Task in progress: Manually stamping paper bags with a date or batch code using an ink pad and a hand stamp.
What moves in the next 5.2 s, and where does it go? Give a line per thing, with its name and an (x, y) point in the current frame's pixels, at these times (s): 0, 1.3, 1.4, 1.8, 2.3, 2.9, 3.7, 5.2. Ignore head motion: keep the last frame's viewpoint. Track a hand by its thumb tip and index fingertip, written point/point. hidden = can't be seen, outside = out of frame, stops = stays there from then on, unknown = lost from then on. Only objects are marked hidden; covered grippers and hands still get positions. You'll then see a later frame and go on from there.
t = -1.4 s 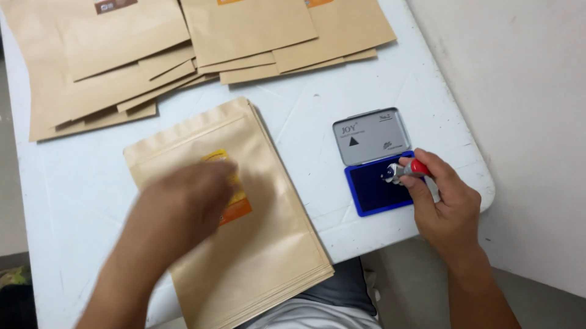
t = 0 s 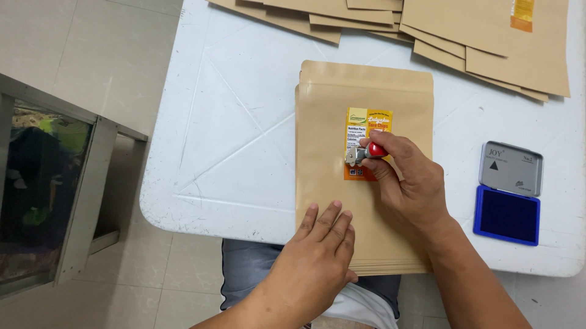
hand stamp with red-capped grey handle: (363, 154) (466, 215) (460, 244) (460, 258) (470, 267) (515, 280) (516, 278) (491, 277)
left hand: (354, 279)/(352, 228) (358, 276)/(355, 221) (366, 275)/(358, 220) (376, 271)/(362, 219) (378, 270)/(364, 219) (392, 274)/(369, 219) (380, 258)/(369, 221) (424, 260)/(418, 223)
right hand: (370, 159)/(374, 135) (478, 220)/(490, 192) (472, 245)/(477, 216) (475, 264)/(476, 232) (490, 273)/(487, 239) (535, 283)/(526, 242) (538, 283)/(527, 241) (512, 281)/(493, 243)

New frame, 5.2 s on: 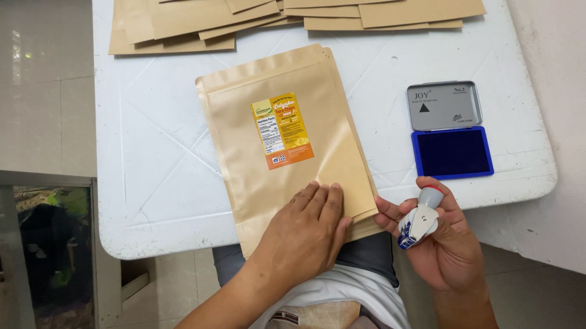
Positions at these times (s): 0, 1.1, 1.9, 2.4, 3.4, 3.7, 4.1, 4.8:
hand stamp with red-capped grey handle: (421, 218) (436, 221) (486, 216) (489, 144) (276, 148) (270, 150) stops
kraft paper bag with yellow-orange label: (285, 149) (256, 49) outside outside stops
left hand: (349, 220)/(339, 186) (214, 157)/(221, 102) outside (355, 177)/(361, 160) (307, 262)/(290, 213) (307, 261)/(291, 213) (308, 262)/(292, 213) (313, 257)/(294, 211)
right hand: (437, 215)/(420, 184) (454, 221)/(440, 190) (486, 197)/(451, 203) (492, 152)/(512, 129) (288, 151)/(276, 128) (281, 153)/(268, 132) stops

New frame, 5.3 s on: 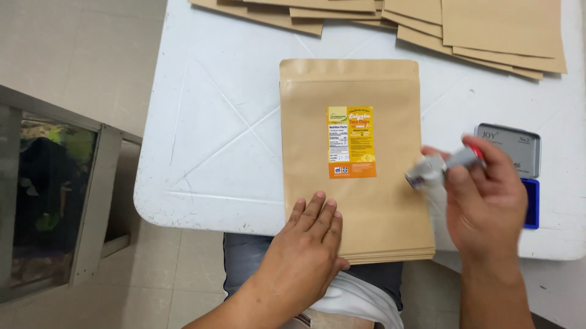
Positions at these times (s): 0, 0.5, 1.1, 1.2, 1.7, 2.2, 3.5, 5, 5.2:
hand stamp with red-capped grey handle: (443, 165) (448, 243) (459, 230) (470, 231) (481, 242) (468, 253) (445, 256) (437, 253) (434, 255)
left hand: (348, 262)/(341, 214) (377, 260)/(363, 217) (378, 259)/(362, 214) (380, 260)/(362, 212) (401, 252)/(383, 212) (315, 229)/(270, 194) (298, 200)/(280, 194) (296, 200)/(283, 195) (292, 205)/(269, 188)
right hand: (451, 169)/(465, 141) (459, 248)/(464, 217) (474, 232)/(479, 206) (487, 233)/(489, 205) (504, 247)/(493, 215) (487, 258)/(479, 226) (459, 264)/(464, 229) (451, 260)/(455, 227) (450, 261)/(452, 228)

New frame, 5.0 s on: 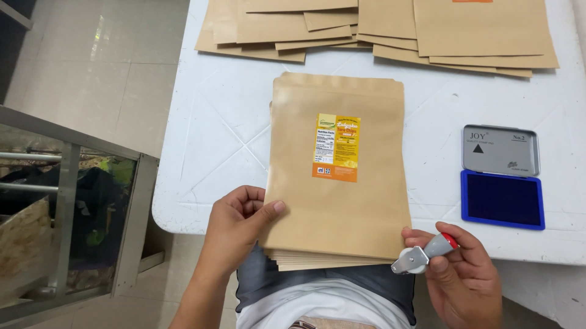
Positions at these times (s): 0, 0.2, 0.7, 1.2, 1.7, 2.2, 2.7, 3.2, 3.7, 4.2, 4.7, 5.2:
hand stamp with red-capped grey handle: (424, 255) (421, 257) (416, 259) (448, 253) (461, 259) (453, 260) (447, 258) (472, 270) (495, 244) (517, 219) (540, 194) (509, 184)
kraft paper bag with yellow-orange label: (338, 164) (336, 167) (326, 166) (333, 165) (337, 164) (337, 166) (337, 165) (348, 25) outside outside (399, 16) (399, 16)
left hand: (281, 205)/(271, 202) (280, 211)/(261, 197) (265, 209)/(260, 201) (284, 222)/(261, 189) (405, 257)/(388, 232) (394, 251)/(373, 247) (390, 234)/(366, 238) (287, 151)/(314, 104) outside (430, 23)/(446, 10) (373, 202)/(373, 203) (320, 266)/(315, 222)
right hand: (437, 261)/(442, 228) (436, 262)/(438, 229) (430, 263)/(433, 231) (465, 256)/(458, 222) (478, 257)/(466, 224) (472, 253)/(459, 224) (464, 258)/(454, 226) (492, 269)/(479, 234) unknown

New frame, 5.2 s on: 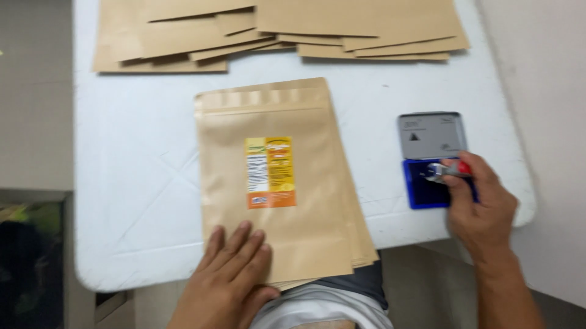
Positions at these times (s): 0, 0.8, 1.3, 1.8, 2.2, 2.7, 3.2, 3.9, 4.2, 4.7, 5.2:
hand stamp with red-capped grey handle: (446, 170) (272, 185) (259, 190) (258, 191) (259, 187) (448, 189) (501, 205) (502, 216) (500, 185) (478, 162) (470, 157)
kraft paper bag with yellow-orange label: (273, 187) (273, 187) (273, 187) (273, 187) (273, 187) (277, 177) outside outside (405, 3) stops
left hand: (281, 293)/(268, 248) (304, 283)/(286, 250) (304, 282)/(287, 249) (308, 282)/(288, 247) (308, 284)/(291, 244) (269, 277)/(272, 269) (10, 106)/(7, 119) (380, 17)/(396, 11) (407, 99)/(403, 82) (296, 256)/(287, 229) (306, 284)/(285, 239)
right hand: (452, 176)/(463, 155) (283, 188)/(274, 166) (269, 193)/(257, 173) (268, 193)/(257, 176) (271, 190)/(260, 171) (457, 190)/(474, 168) (523, 202)/(517, 184) (511, 228)/(522, 205) (496, 193)/(526, 171) (479, 170)/(494, 147) (473, 162)/(487, 138)

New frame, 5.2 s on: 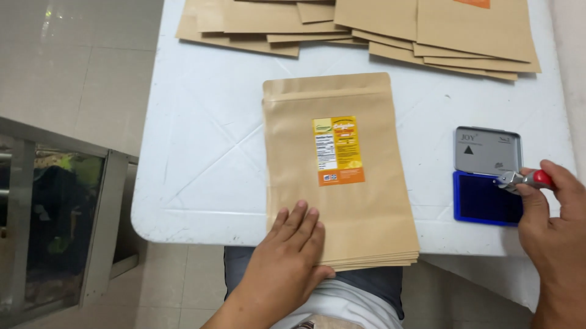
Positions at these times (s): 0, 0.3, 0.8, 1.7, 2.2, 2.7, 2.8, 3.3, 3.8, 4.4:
hand stamp with red-capped grey handle: (523, 180) (385, 167) (332, 160) (326, 161) (394, 155) (437, 249) (437, 249) (459, 241) (473, 252) (545, 219)
kraft paper bag with yellow-orange label: (339, 169) (339, 169) (339, 169) (339, 169) (339, 169) (334, 167) (335, 166) (350, 167) outside outside
left hand: (333, 273)/(321, 226) (331, 273)/(320, 228) (327, 272)/(316, 230) (342, 271)/(332, 229) (342, 265)/(331, 226) (371, 267)/(358, 223) (372, 267)/(358, 223) (355, 253)/(361, 233) outside (421, 78)/(430, 59)
right hand: (525, 186)/(545, 164) (393, 173)/(402, 145) (340, 165)/(335, 143) (333, 165)/(330, 146) (397, 164)/(410, 135) (450, 254)/(449, 222) (449, 254)/(450, 222) (481, 244)/(470, 210) (484, 234)/(471, 235) (550, 225)/(577, 211)

